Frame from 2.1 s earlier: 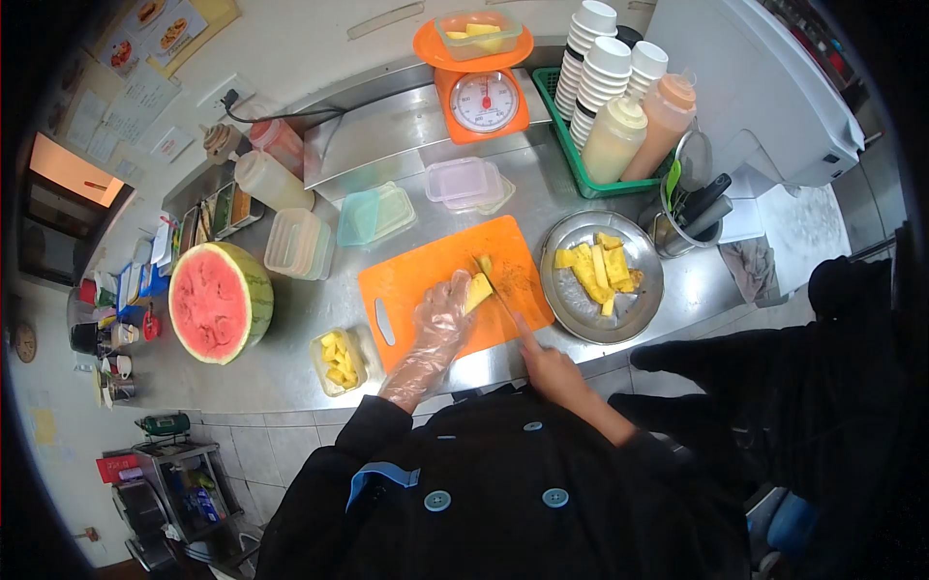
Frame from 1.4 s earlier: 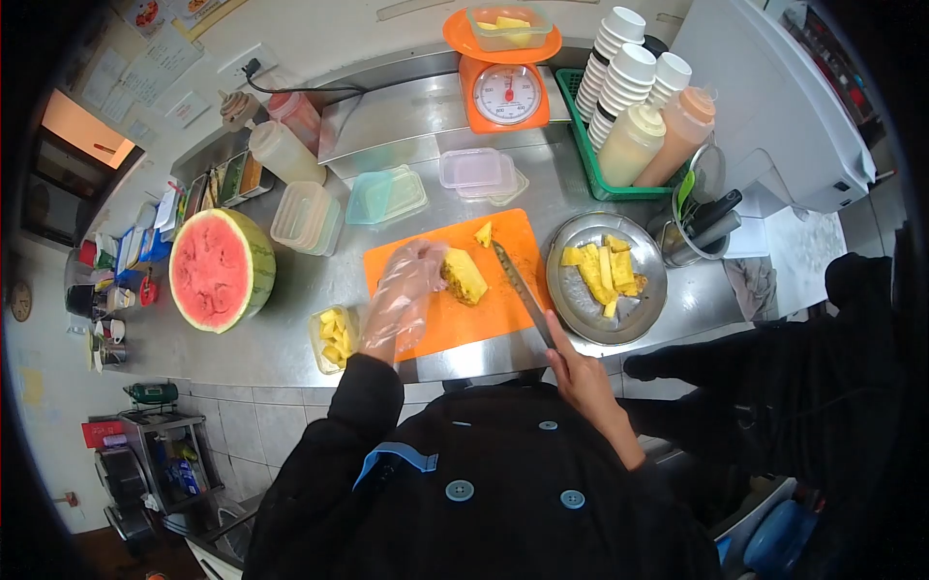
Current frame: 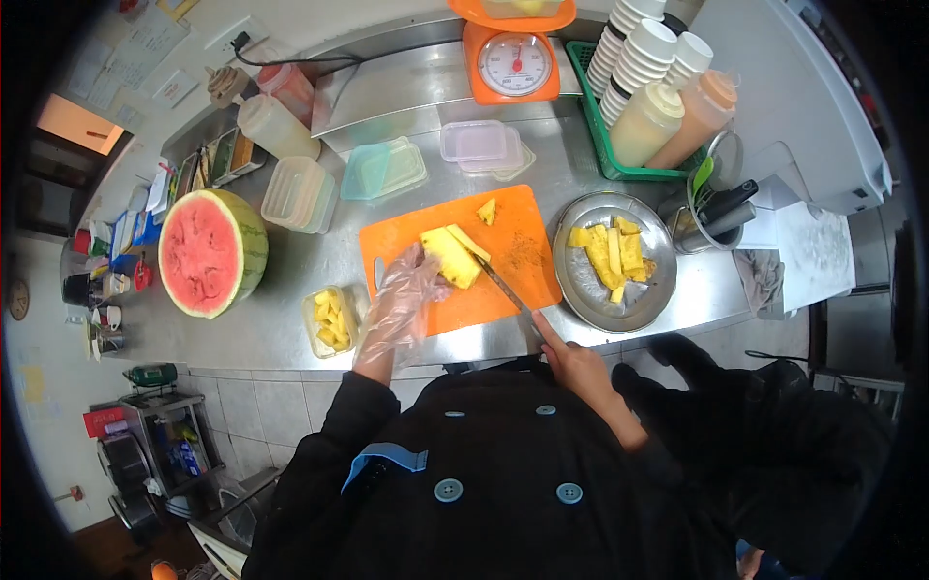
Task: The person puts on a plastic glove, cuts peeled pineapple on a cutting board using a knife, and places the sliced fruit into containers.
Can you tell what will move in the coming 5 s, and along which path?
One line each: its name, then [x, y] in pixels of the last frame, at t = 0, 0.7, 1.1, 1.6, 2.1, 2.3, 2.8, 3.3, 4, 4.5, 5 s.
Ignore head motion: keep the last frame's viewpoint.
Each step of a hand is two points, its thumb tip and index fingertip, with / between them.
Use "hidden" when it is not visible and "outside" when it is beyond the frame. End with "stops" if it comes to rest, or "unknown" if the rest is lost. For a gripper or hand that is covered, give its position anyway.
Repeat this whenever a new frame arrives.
kitchen knife: [514, 299] [526, 284] [498, 266] [540, 277] [559, 323] [563, 313] [586, 303] [617, 299] [640, 260] [512, 298] [496, 296]
small triangular pineapple offcut: [488, 212] [488, 212] [488, 212] [499, 239] [510, 267] [512, 261] [501, 270] [526, 258] hidden hidden hidden
thin pineapple strip: [469, 242] [478, 240] [478, 240] [478, 240] [497, 256] [505, 263] [523, 278] hidden hidden hidden hidden
left hand: [439, 252]/[443, 244] [461, 234]/[460, 228] [437, 245]/[437, 234] [492, 265]/[504, 212] [520, 286]/[519, 270] [521, 277]/[519, 261] [510, 274]/[496, 256] [549, 268]/[540, 244] [434, 279]/[444, 246] [426, 280]/[428, 250] [429, 277]/[426, 251]
right hand: [543, 351]/[538, 311] [551, 347]/[552, 301] [526, 317]/[519, 276] [550, 323]/[558, 285] [567, 351]/[565, 311] [575, 343]/[570, 302] [615, 330]/[597, 293] [648, 332]/[627, 293] [659, 328]/[667, 276] [535, 342]/[531, 304] [514, 340]/[509, 303]

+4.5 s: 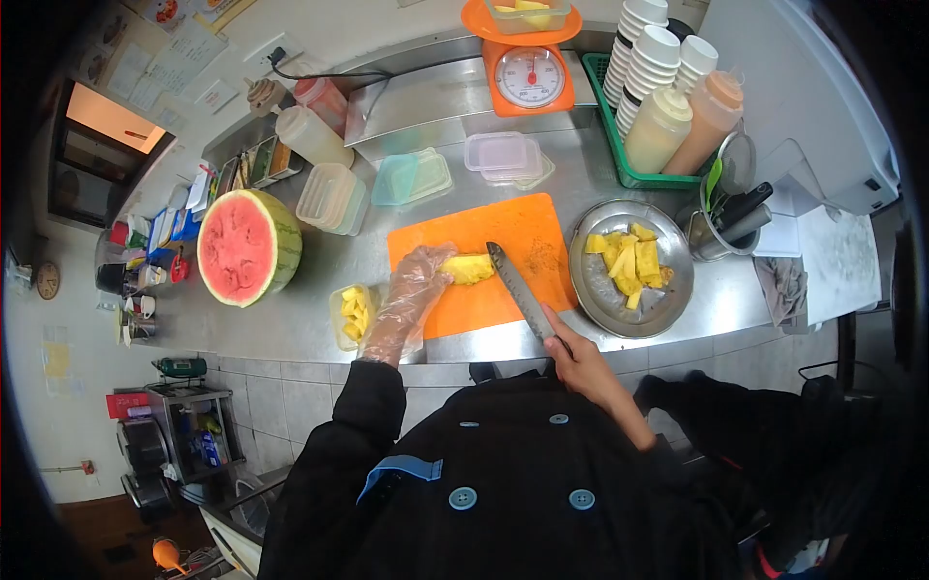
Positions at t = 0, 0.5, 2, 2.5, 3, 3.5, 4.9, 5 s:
kitchen knife: [525, 299] [510, 297] [512, 288] [505, 290] [512, 299] [525, 311] stops
large peeled pineapple wedge: [467, 268] [466, 269] [472, 261] [478, 263] [473, 255] [469, 273] [461, 292] [463, 284]
long pineapple slice with brown eyes: hidden hidden [486, 255] [486, 261] [485, 255] [475, 253] [608, 273] [608, 273]
left hand: [446, 280]/[449, 253] [450, 279]/[449, 254] [478, 268]/[464, 220] [480, 277]/[481, 242] [478, 265]/[474, 233] [464, 255]/[459, 240] [452, 302]/[439, 285] [449, 298]/[442, 280]
right hand: [546, 341]/[543, 304] [526, 339]/[524, 304] [514, 319]/[520, 281] [501, 318]/[512, 313] [524, 327]/[525, 320] [545, 354]/[553, 345] [554, 355]/[552, 316] [554, 358]/[551, 318]

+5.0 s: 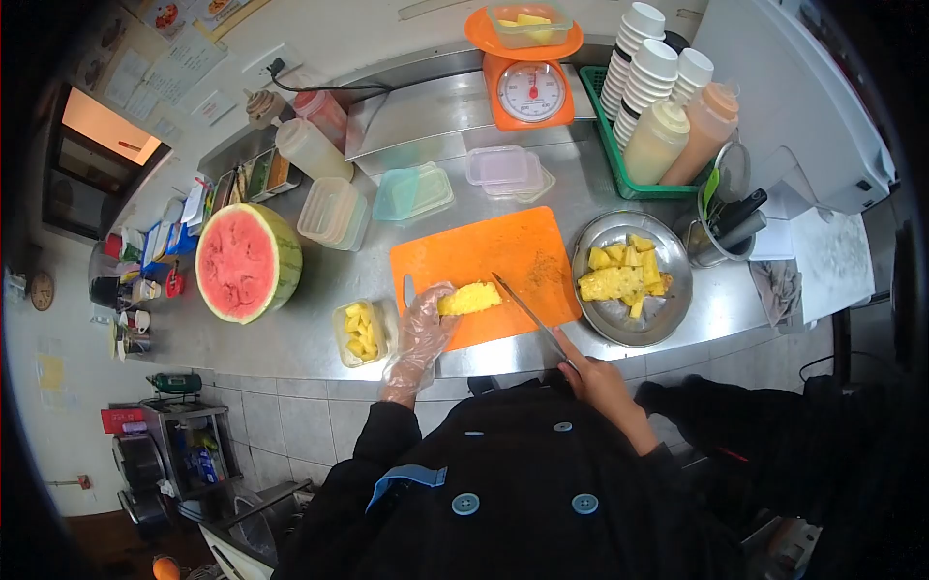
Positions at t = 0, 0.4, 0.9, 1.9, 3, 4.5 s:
kitchen knife: [536, 319] [550, 319] [545, 316] [528, 310] [542, 311] [572, 299]
large peeled pineapple wedge: [469, 299] [490, 283] [497, 285] [491, 288] [501, 291] hidden
left hand: [455, 312]/[448, 294] [479, 298]/[479, 268] [496, 306]/[484, 268] [493, 308]/[480, 271] [497, 297]/[474, 267] [505, 286]/[500, 247]
right hand: [561, 369]/[558, 329] [574, 375]/[576, 333] [572, 369]/[568, 325] [564, 358]/[542, 314] [560, 368]/[561, 326] [588, 358]/[587, 321]

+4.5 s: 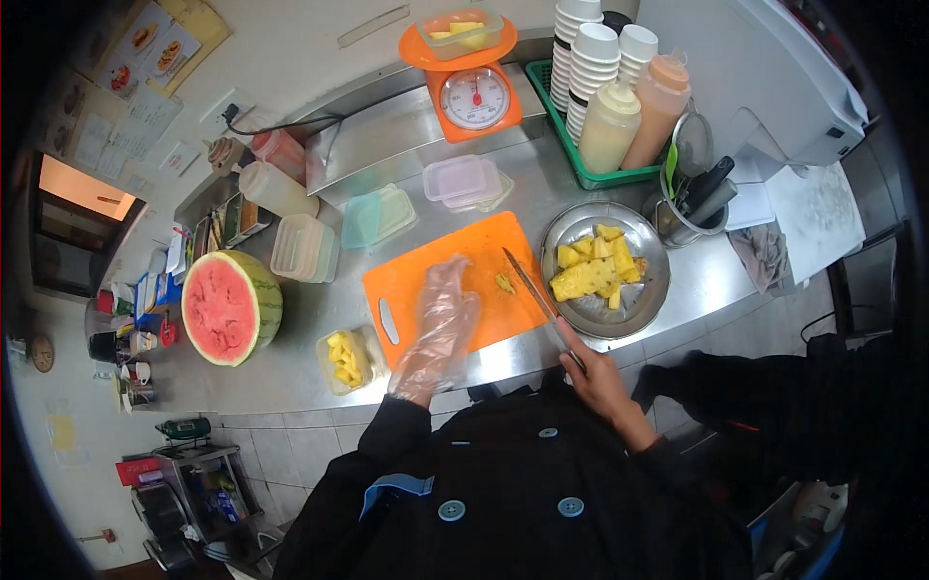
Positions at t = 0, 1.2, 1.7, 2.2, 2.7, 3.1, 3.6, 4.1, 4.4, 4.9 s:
kitchen knife: [541, 302] [650, 297] [561, 299] [545, 319] [527, 337] [540, 314] [500, 323] [492, 320] [479, 308] [508, 316]
left hand: [473, 298]/[463, 260] [589, 266]/[599, 255] [453, 302]/[428, 275] [430, 303]/[428, 277] [437, 316]/[431, 298] [441, 318]/[431, 293] [469, 312]/[445, 288] [466, 317]/[438, 287] [466, 319]/[441, 290] [432, 320]/[424, 283]
right hand: [567, 357]/[559, 321] [660, 355]/[681, 315] [582, 356]/[590, 336] [567, 372]/[570, 345] [555, 358]/[542, 340] [566, 360]/[562, 318] [540, 371]/[523, 338] [534, 373]/[511, 332] [524, 362]/[499, 320] [534, 361]/[524, 324]

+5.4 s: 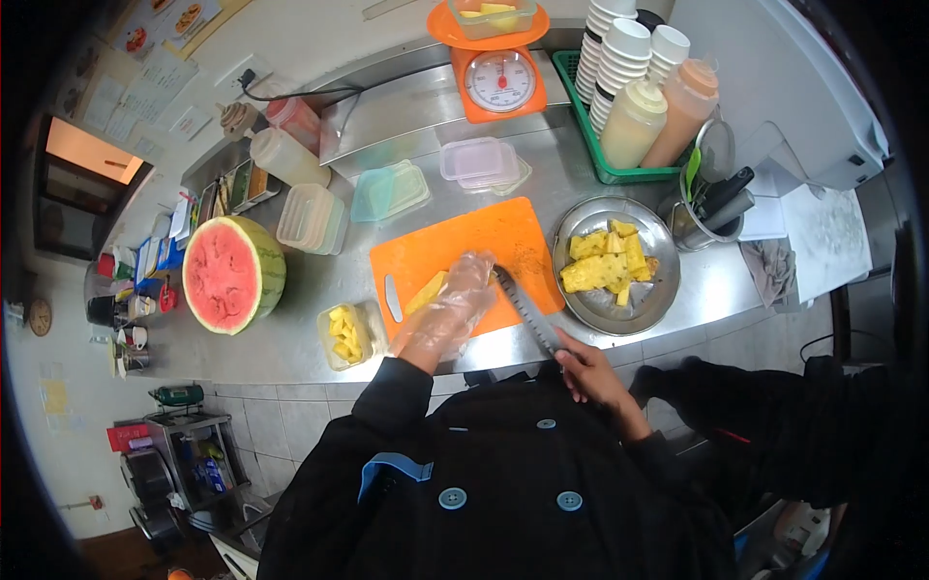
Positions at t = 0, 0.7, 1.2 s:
kitchen knife: [533, 318] [687, 299] [643, 296]
left hand: [481, 279]/[485, 255] [583, 256]/[587, 251] [600, 263]/[610, 254]
right hand: [558, 353]/[555, 326] [677, 357]/[693, 314] [647, 354]/[656, 318]

